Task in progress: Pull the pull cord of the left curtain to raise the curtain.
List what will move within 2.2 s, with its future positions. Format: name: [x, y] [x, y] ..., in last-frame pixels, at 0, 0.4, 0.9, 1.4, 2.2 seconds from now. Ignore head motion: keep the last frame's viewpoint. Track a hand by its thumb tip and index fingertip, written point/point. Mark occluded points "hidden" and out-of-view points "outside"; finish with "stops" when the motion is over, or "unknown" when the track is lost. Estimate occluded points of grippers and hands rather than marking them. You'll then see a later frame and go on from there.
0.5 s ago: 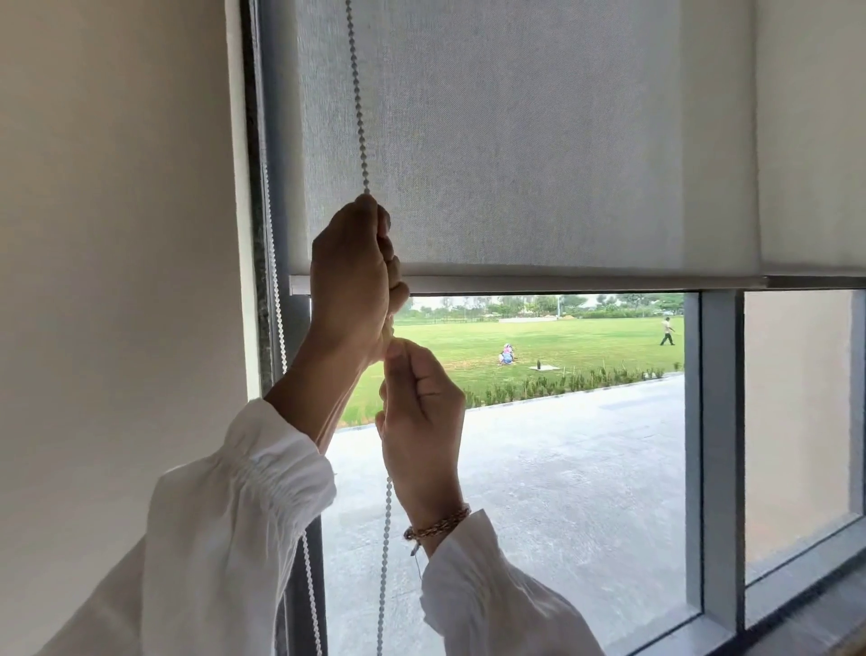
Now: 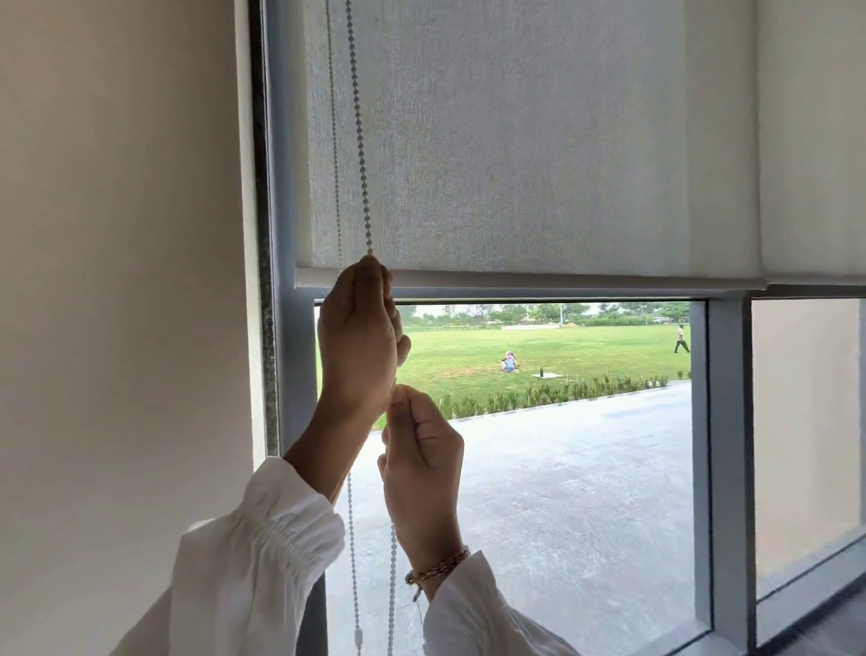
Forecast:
white beaded pull cord: [383, 358] [374, 362] [365, 361] [364, 373] [379, 367]
left hand: [378, 270]/[386, 301] [366, 280]/[380, 318] [355, 287]/[372, 326] [357, 308]/[381, 348] [371, 299]/[390, 330]
right hand: [394, 393]/[369, 406] [388, 399]/[373, 426] [382, 396]/[370, 429] [381, 414]/[369, 447] [389, 406]/[370, 425]

